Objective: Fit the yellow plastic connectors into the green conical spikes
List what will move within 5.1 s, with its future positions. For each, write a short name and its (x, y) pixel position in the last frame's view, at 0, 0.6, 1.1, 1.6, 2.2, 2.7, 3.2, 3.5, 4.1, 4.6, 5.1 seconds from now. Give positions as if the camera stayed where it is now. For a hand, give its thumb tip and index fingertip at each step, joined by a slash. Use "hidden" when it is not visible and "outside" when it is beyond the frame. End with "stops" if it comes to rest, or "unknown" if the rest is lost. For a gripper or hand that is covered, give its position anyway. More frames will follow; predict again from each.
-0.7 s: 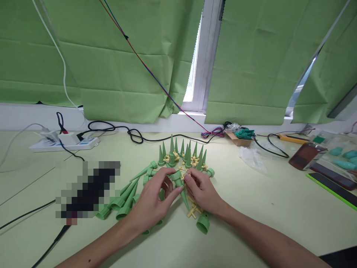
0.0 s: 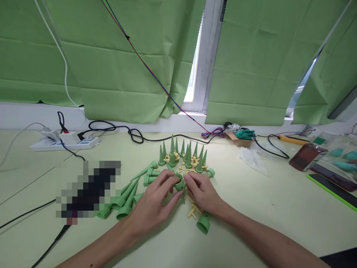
left hand: (178, 191)/(182, 185) (178, 194)/(184, 188) (174, 182)/(176, 181) (176, 180)/(167, 199) (182, 189)/(173, 199) (183, 193)/(178, 192) (178, 191)/(186, 183) (175, 189)/(187, 182) (180, 179)/(173, 196) (183, 183)/(170, 194) (181, 191)/(180, 189)

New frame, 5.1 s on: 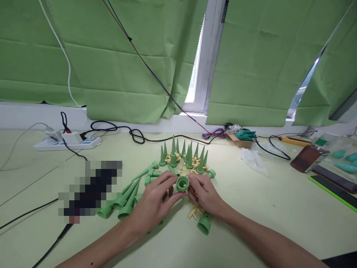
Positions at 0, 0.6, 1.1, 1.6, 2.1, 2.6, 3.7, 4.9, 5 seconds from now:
green conical spike: (182, 184) (184, 190) (180, 184) (179, 182) (181, 185) (182, 188) (186, 192) (184, 190) (184, 189)
left hand: (182, 192)/(181, 189) (174, 192)/(182, 187) (181, 180)/(175, 196) (182, 184)/(174, 195) (179, 192)/(183, 193) (176, 190)/(189, 181) (184, 184)/(181, 178) (176, 197)/(191, 186) (177, 195)/(190, 183)

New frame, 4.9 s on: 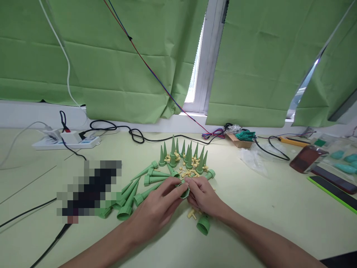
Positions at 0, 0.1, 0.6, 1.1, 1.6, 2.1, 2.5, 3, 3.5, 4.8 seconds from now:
green conical spike: (184, 191) (183, 189) (185, 178) (181, 182) (181, 183) (184, 187) (183, 184) (181, 183) stops
yellow T-shaped connector: hidden hidden hidden (186, 181) (186, 182) hidden hidden hidden (183, 187) (183, 188)
left hand: (176, 197)/(191, 186) (176, 195)/(189, 183) (179, 177)/(180, 190) (186, 186)/(180, 194) (184, 191)/(181, 195) (179, 194)/(186, 191) (178, 190)/(188, 183) (179, 186)/(180, 189) (184, 188)/(178, 194) (184, 188)/(179, 193)
right hand: (184, 177)/(194, 197) (186, 175)/(193, 195) (193, 172)/(194, 186) (188, 177)/(192, 189) (186, 177)/(192, 190) (184, 175)/(192, 193) (185, 173)/(193, 191) (184, 178)/(192, 194) (184, 179)/(192, 196) (184, 181)/(193, 194)

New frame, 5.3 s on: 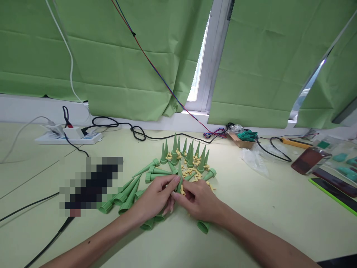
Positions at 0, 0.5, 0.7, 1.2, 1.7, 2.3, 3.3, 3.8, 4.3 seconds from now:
green conical spike: (179, 183) (179, 184) (177, 193) (174, 203) stops
yellow T-shaped connector: (182, 191) (182, 190) (183, 194) (179, 200) stops
left hand: (181, 178)/(181, 196) (183, 181)/(178, 192) (182, 182)/(176, 190) (177, 187)/(176, 193) (175, 183)/(176, 189) (176, 185)/(178, 191) (176, 185)/(176, 191) (177, 183)/(178, 185) (179, 185)/(182, 184)
right hand: (176, 195)/(190, 199) (176, 193)/(192, 199) (186, 178)/(197, 189) (191, 170)/(192, 175) (195, 170)/(189, 167) (193, 174)/(188, 172) (199, 174)/(192, 174) (197, 169)/(190, 166) (186, 181)/(177, 176)

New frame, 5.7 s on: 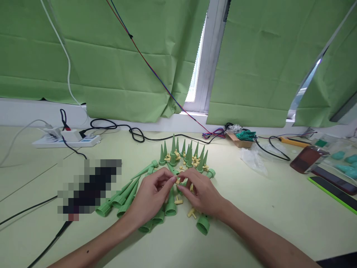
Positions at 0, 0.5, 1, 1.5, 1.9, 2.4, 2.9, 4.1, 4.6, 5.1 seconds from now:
green conical spike: (171, 203) (171, 203) (171, 203) (172, 201) (171, 202) (172, 200) (170, 191) (169, 178) (183, 207) (183, 207)
yellow T-shaped connector: (178, 201) (178, 201) (178, 201) (177, 200) (177, 200) (179, 199) (176, 190) hidden (195, 217) (195, 217)
small yellow valve plug: (178, 181) (179, 181) (182, 177) (183, 176) (183, 176) stops
left hand: (178, 177)/(175, 185) (178, 177)/(175, 188) (178, 180)/(172, 189) (184, 196)/(172, 204) (186, 201)/(172, 207) (184, 208)/(174, 202) (178, 194)/(174, 190) (175, 176)/(178, 172) (174, 177)/(176, 182) (174, 178)/(175, 180)
right hand: (181, 188)/(177, 180) (183, 183)/(177, 182) (186, 179)/(181, 178) (186, 177)/(183, 177) (186, 179)/(182, 178) (185, 179)/(182, 178) (186, 178)/(181, 177) (187, 179)/(182, 179) stops

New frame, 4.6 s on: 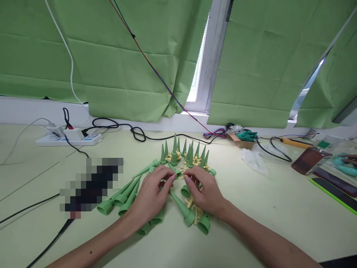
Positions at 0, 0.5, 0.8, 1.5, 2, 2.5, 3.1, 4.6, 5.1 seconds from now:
green conical spike: (184, 209) (184, 209) (182, 201) (182, 187) (182, 178) (173, 170) (165, 171) (169, 176) (169, 176)
yellow T-shaped connector: (196, 217) (196, 217) hidden hidden hidden (178, 178) hidden (178, 183) (178, 183)
small yellow valve plug: (183, 176) (183, 178) (179, 186) (182, 183) (185, 181) (190, 169) (185, 173) (180, 182) (180, 183)
left hand: (176, 176)/(177, 182) (175, 177)/(176, 179) (173, 174)/(174, 174) (175, 175)/(176, 159) (186, 191)/(182, 165) (179, 178)/(176, 163) (177, 169)/(175, 176) (180, 175)/(177, 181) (179, 176)/(176, 182)
right hand: (187, 178)/(183, 179) (187, 178)/(184, 180) (184, 181)/(181, 188) (182, 179)/(182, 185) (188, 176)/(185, 182) (193, 165)/(191, 169) (188, 172)/(186, 174) (181, 184)/(178, 183) (182, 184)/(180, 186)

